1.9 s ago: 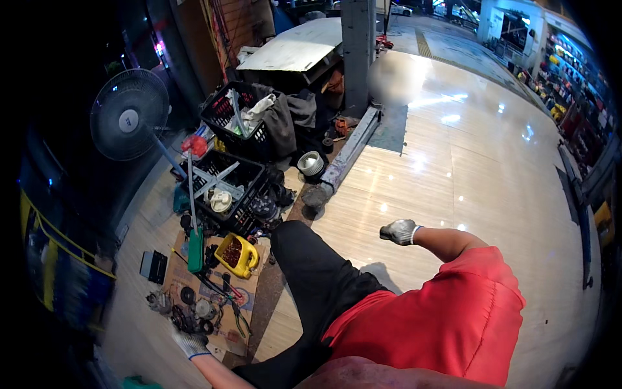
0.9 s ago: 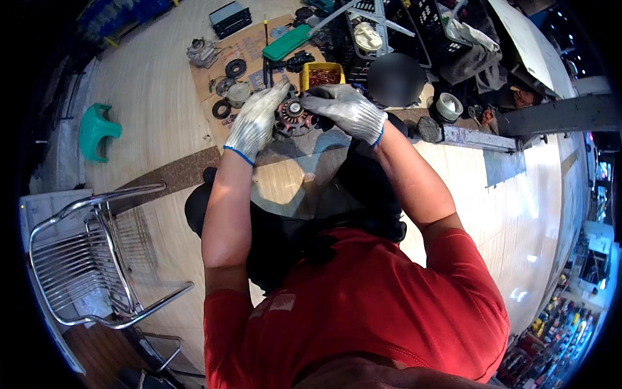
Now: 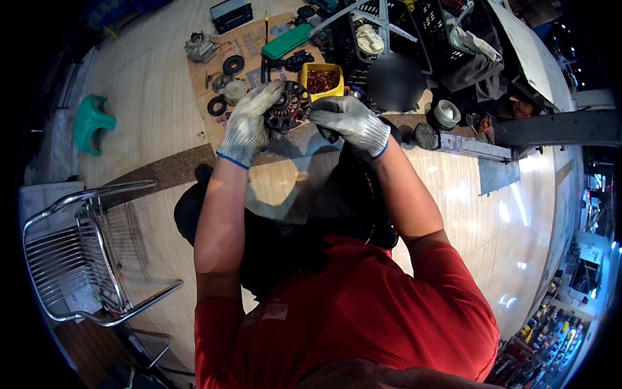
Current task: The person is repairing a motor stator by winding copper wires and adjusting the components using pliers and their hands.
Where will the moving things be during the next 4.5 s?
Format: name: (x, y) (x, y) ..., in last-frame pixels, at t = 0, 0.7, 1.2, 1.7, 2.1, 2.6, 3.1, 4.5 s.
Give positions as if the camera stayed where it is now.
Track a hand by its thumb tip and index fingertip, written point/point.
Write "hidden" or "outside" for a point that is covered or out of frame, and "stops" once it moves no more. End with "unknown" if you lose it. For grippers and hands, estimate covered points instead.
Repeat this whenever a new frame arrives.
round motor stator with copper windings: (288, 106) (265, 80) (272, 85) (305, 112) (310, 120) (299, 111) (295, 103) (278, 99)
left hand: (278, 98)/(277, 85) (243, 63)/(259, 60) (253, 68)/(265, 64) (297, 92)/(306, 89) (310, 97)/(308, 95) (307, 86)/(285, 92) (283, 82)/(290, 80) (268, 76)/(281, 77)
right hand: (314, 120)/(309, 121) (348, 127)/(344, 118) (461, 186)/(461, 185) (437, 187)/(440, 168) (323, 140)/(311, 137) (325, 156)/(326, 153) (335, 159)/(338, 137) (432, 209)/(434, 209)

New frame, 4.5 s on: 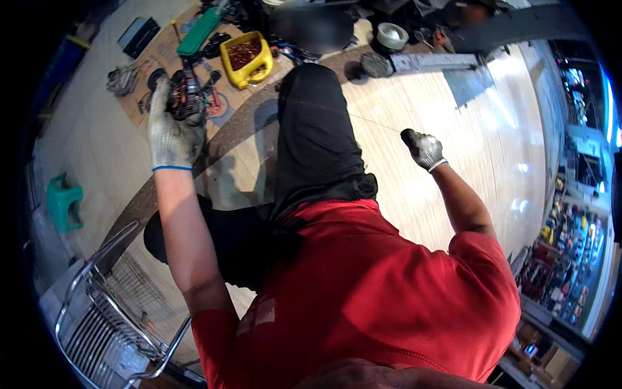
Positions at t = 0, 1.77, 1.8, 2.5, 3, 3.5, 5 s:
round motor stator with copper windings: (185, 96) (212, 95) (212, 95) (211, 97) (226, 95) (200, 90) (216, 100)
left hand: (164, 82)/(179, 74) (209, 75)/(207, 81) (210, 74)/(205, 84) (191, 81)/(201, 74) (206, 77)/(217, 71) (179, 86)/(187, 82) (196, 92)/(199, 85)
right hand: (405, 138)/(408, 137) (243, 88)/(247, 81) (244, 87)/(248, 80) (290, 83)/(294, 73) (312, 52)/(314, 38) (300, 130)/(309, 121) (422, 123)/(420, 109)

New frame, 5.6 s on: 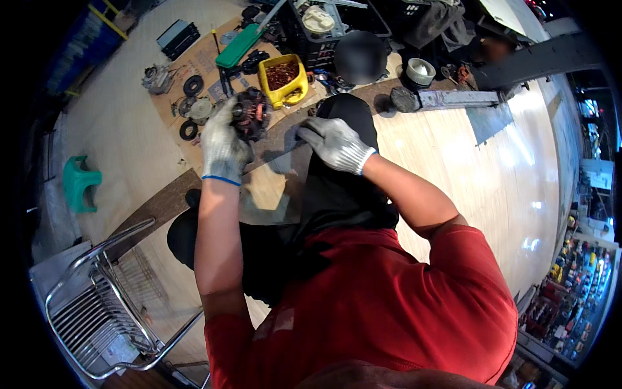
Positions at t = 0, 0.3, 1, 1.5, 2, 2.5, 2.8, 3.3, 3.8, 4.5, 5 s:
round motor stator with copper windings: (250, 115) (243, 109) (255, 116) (272, 122) (269, 113) (279, 124) (266, 113) (262, 109) (272, 114) (248, 105) (235, 109)
thin copper wire strand: hidden (342, 122) hidden hidden hidden hidden hidden (325, 134) (335, 126) (347, 117) (356, 128)
left hand: (232, 97)/(241, 95) (224, 96)/(233, 92) (239, 99)/(247, 96) (258, 101)/(263, 96) (252, 94)/(255, 94) (274, 103)/(279, 98) (252, 95)/(251, 97) (243, 98)/(256, 91) (257, 96)/(261, 90) (231, 93)/(242, 88) (225, 99)/(235, 93)
right hand: (302, 136)/(304, 131) (409, 153)/(412, 151) (442, 202)/(443, 192) (296, 141)/(293, 113) (306, 147)/(318, 143) (353, 101)/(354, 90) (369, 125)/(363, 102) (368, 157)/(370, 141) (297, 135)/(301, 109) (409, 144)/(413, 144) (468, 172)/(472, 174)

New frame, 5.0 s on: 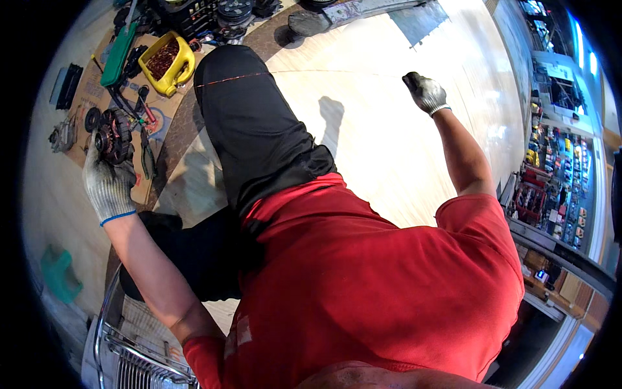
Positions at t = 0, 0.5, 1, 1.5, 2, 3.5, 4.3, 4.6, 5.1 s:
round motor stator with copper windings: (114, 136) (143, 132) (150, 138) (146, 120) (141, 118) (131, 120) (109, 129) (115, 127) (139, 123)
thin copper wire strand: (255, 75) (221, 111) hidden hidden hidden hidden (203, 94) (239, 87) (200, 116)
left hand: (99, 135)/(107, 121) (126, 119)/(133, 111) (130, 127)/(138, 113) (119, 116)/(126, 106) (118, 120)/(119, 111) (107, 122)/(110, 114) (87, 144)/(92, 126) (95, 138)/(99, 124) (115, 122)/(119, 110)
right hand: (404, 79)/(409, 79) (355, 92)/(353, 69) (174, 118)/(181, 109) (204, 123)/(207, 113) (201, 138)/(204, 124) (169, 127)/(162, 89) (251, 102)/(258, 95) (351, 105)/(356, 103) (227, 117)/(219, 62)

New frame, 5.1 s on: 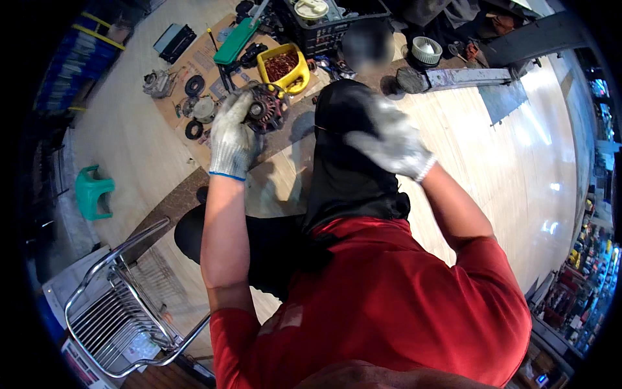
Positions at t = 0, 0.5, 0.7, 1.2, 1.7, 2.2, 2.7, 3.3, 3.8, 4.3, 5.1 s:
round motor stator with copper windings: (265, 108) (271, 118) (260, 107) (259, 106) (243, 108) (252, 115) (257, 117) (234, 97) (263, 105) (256, 102) (267, 102)
thin copper wire strand: (321, 128) hidden hidden hidden hidden (319, 117) (327, 117) (335, 118) hidden hidden (362, 126)
left hand: (246, 96)/(249, 88) (258, 100)/(261, 94) (244, 92)/(247, 88) (241, 95)/(250, 88) (223, 95)/(234, 88) (235, 95)/(246, 89) (251, 97)/(252, 94) (210, 96)/(219, 89) (242, 94)/(245, 88) (234, 90)/(239, 83) (249, 92)/(260, 86)
right hand: (351, 138)/(357, 93) (309, 116)/(311, 110) (311, 142)/(315, 131) (301, 133)/(303, 97) (306, 150)/(302, 137) (352, 128)/(346, 128) (358, 106)/(367, 102) (416, 162)/(421, 162) (450, 191)/(447, 171) (284, 113)/(282, 122) (443, 173)/(445, 171)

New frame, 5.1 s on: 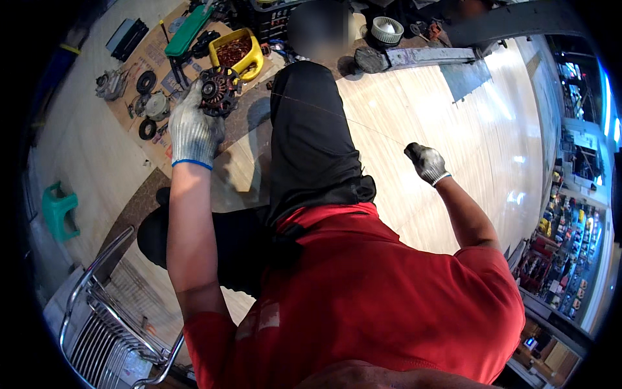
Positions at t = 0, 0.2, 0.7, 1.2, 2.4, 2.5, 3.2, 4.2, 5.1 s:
round motor stator with copper windings: (219, 91) (228, 95) (236, 107) (239, 98) (231, 100) (231, 99) (224, 96) (236, 92) (225, 90)
thin copper wire strand: (321, 109) (299, 105) hidden hidden hidden hidden hidden hidden hidden
left hand: (199, 83)/(211, 75) (205, 85)/(212, 78) (219, 87)/(232, 77) (223, 86)/(232, 73) (202, 80)/(234, 72) (204, 80)/(233, 73) (200, 87)/(222, 72) (236, 85)/(233, 73) (226, 82)/(220, 74)
right hand: (408, 153)/(409, 151) (397, 166)/(398, 147) (259, 117)/(258, 111) (267, 102)/(265, 93) (244, 98)/(245, 88) (244, 98)/(245, 88) (243, 93)/(247, 85) (274, 90)/(283, 84) (303, 96)/(306, 87)

